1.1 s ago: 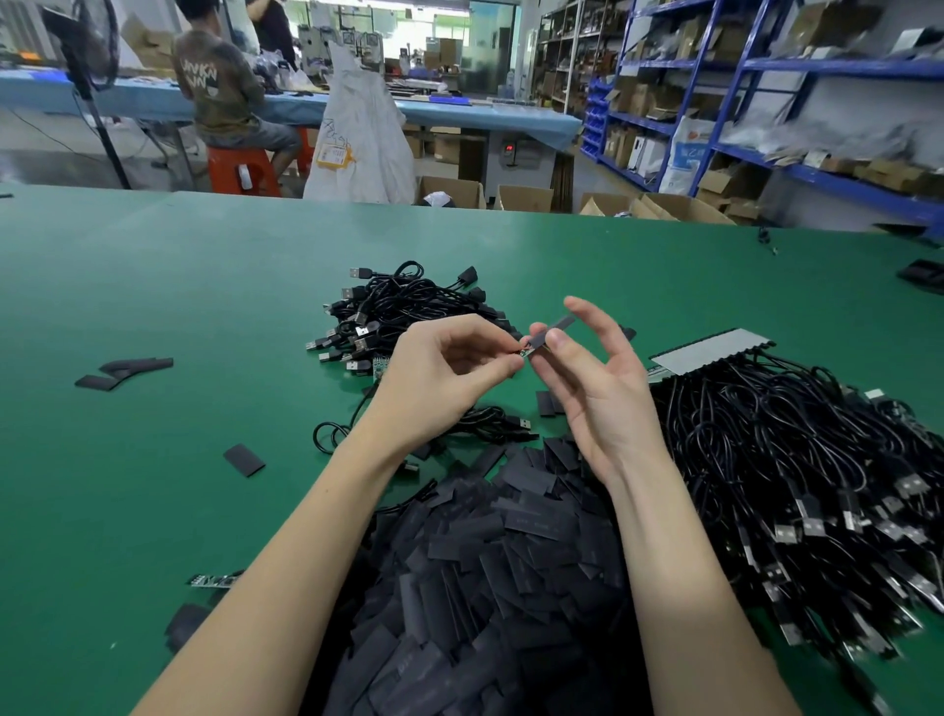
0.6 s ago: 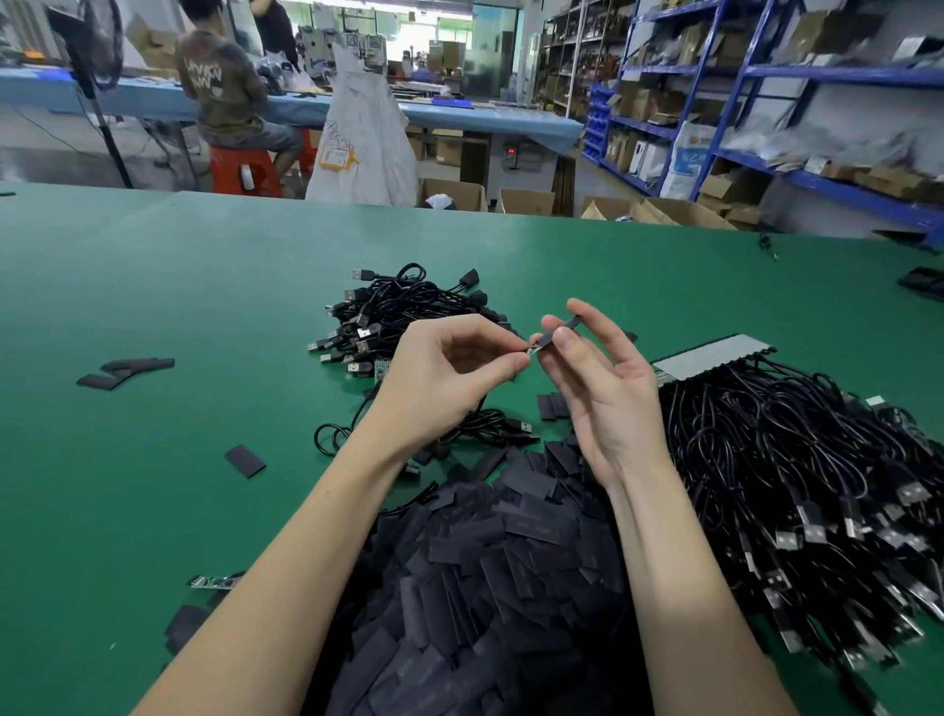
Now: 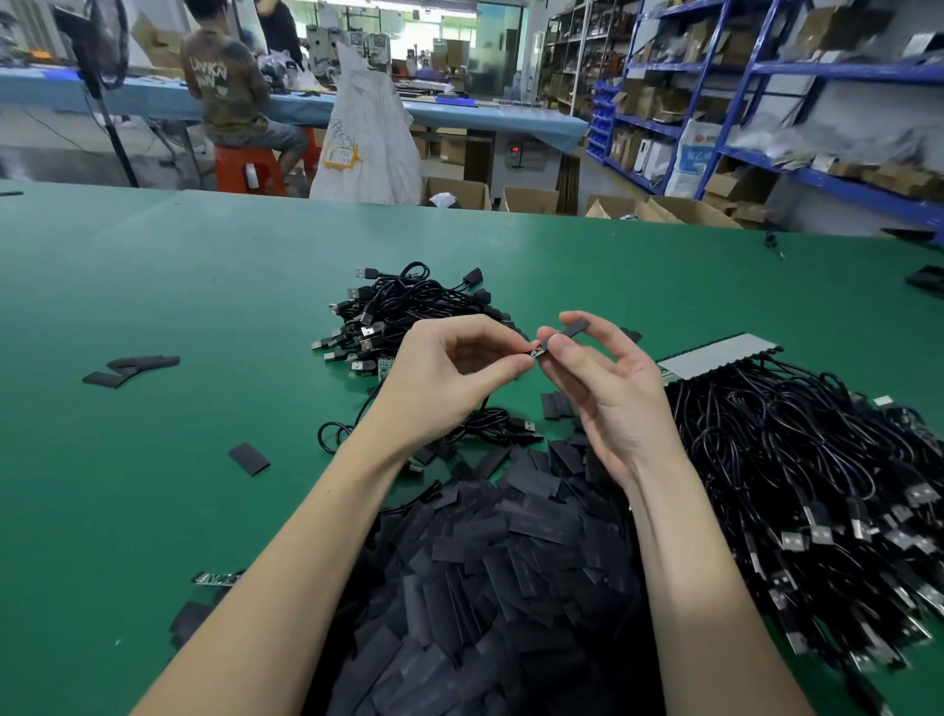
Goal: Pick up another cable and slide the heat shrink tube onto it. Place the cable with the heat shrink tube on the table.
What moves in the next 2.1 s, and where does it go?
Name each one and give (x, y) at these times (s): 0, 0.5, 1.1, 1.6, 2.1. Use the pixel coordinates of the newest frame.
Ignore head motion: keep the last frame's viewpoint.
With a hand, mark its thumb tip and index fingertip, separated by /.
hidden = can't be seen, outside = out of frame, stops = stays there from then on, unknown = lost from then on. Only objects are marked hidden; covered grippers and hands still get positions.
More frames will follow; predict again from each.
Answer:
black USB cable: (504, 360) (501, 383) (501, 384) (497, 374) (431, 233)
flat black heat shrink tube: (568, 332) (566, 328) (554, 330) (564, 332) (490, 247)
left hand: (526, 362)/(528, 352) (529, 360)/(519, 350) (525, 365)/(516, 354) (512, 363)/(512, 366) (455, 228)/(460, 230)
right hand: (558, 343)/(560, 318) (559, 337)/(570, 300) (538, 342)/(554, 304) (558, 333)/(573, 308) (535, 355)/(528, 357)

